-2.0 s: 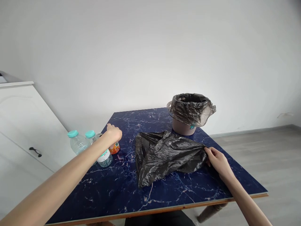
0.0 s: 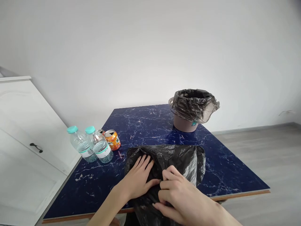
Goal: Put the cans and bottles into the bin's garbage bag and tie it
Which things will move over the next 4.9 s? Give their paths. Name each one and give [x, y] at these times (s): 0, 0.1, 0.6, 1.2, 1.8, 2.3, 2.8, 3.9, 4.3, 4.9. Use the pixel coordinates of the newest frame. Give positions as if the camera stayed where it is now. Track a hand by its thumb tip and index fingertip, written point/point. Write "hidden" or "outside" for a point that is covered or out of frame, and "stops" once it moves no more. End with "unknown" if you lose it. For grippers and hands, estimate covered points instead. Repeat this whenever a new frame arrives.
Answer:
loose black garbage bag: [166, 173] [167, 171] [168, 175] [157, 180] [156, 179] [154, 179] [157, 179] [168, 177] [174, 178] [170, 178]
left hand: [158, 181]/[156, 162] [160, 177]/[157, 160] [155, 152]/[159, 148] [137, 165]/[144, 153] [150, 184]/[145, 153] [150, 181]/[145, 150] [147, 180]/[148, 154] [139, 173]/[134, 173] [131, 181]/[128, 175] [138, 170]/[142, 158]
right hand: [156, 204]/[169, 207] [158, 193]/[170, 202] [175, 211]/[178, 224] [188, 179]/[180, 176] [173, 151]/[175, 156] [180, 138]/[180, 145] [175, 150]/[185, 153] [194, 137]/[186, 142] [187, 153]/[179, 144] [196, 142]/[191, 143]

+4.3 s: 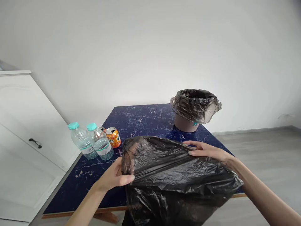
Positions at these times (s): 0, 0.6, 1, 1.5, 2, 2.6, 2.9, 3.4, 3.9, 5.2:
loose black garbage bag: [175, 177] [171, 176] [172, 181] [176, 180] [166, 175] [163, 175] [164, 174] [166, 179] [165, 172] [160, 158]
left hand: [133, 179]/[129, 172] [139, 168]/[144, 156] [137, 186]/[140, 183] [150, 171]/[153, 158] [160, 159]/[156, 144] [147, 170]/[156, 163] outside/[143, 179] [136, 201]/[145, 195] [127, 163]/[125, 154] [160, 162]/[161, 146]
right hand: [189, 152]/[180, 143] [198, 142]/[192, 142] [198, 157]/[191, 153] [204, 139]/[203, 135] [172, 166]/[166, 150] [177, 173]/[172, 152] [199, 205]/[183, 174] [209, 196]/[189, 187] [187, 162]/[183, 163] [167, 163]/[168, 148]

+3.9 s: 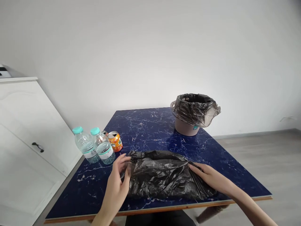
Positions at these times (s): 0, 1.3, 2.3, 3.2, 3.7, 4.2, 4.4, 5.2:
loose black garbage bag: [167, 176] [162, 162] [172, 181] [181, 168] [183, 169] [171, 160] [168, 158] [164, 157]
left hand: [129, 167]/[128, 158] [162, 166]/[163, 150] [144, 183]/[151, 183] [172, 191]/[178, 173] [175, 180]/[177, 160] [168, 176]/[168, 156] [162, 173]/[163, 156] [157, 169]/[158, 160]
right hand: [188, 166]/[185, 167] [168, 167]/[170, 152] outside/[149, 197] [186, 165]/[174, 170] [206, 183]/[209, 158] [166, 178]/[166, 160] [167, 175]/[165, 159] [194, 110]/[192, 112]

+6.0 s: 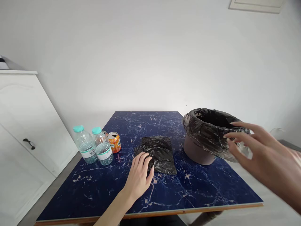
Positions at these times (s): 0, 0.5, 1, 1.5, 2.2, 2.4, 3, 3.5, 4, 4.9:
loose black garbage bag: [157, 154] [153, 152] [164, 136] [168, 133] [176, 129] stops
left hand: [152, 168]/[154, 159] [127, 179]/[125, 184] [122, 183]/[121, 188] [122, 183]/[121, 188] [123, 183]/[121, 185] [123, 183]/[121, 186] [123, 182]/[122, 174] stops
right hand: [226, 146]/[223, 141] [149, 181]/[149, 165] [162, 151]/[164, 143] [155, 146]/[160, 140] [165, 140]/[172, 136] [165, 139]/[171, 136] [158, 175]/[157, 160] [161, 178]/[160, 164] stops

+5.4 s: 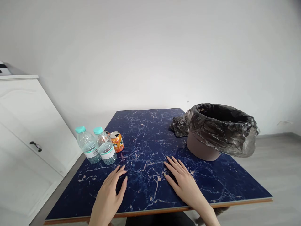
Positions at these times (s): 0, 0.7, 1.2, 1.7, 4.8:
small bin lined with a black bag: [215, 131] [215, 131] [215, 131] [215, 131] [179, 138]

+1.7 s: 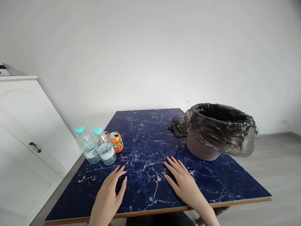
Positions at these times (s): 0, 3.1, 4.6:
small bin lined with a black bag: [215, 131] [179, 138] [171, 136]
right hand: [166, 175]/[163, 162] [195, 151]/[191, 147] [185, 166]/[182, 169]

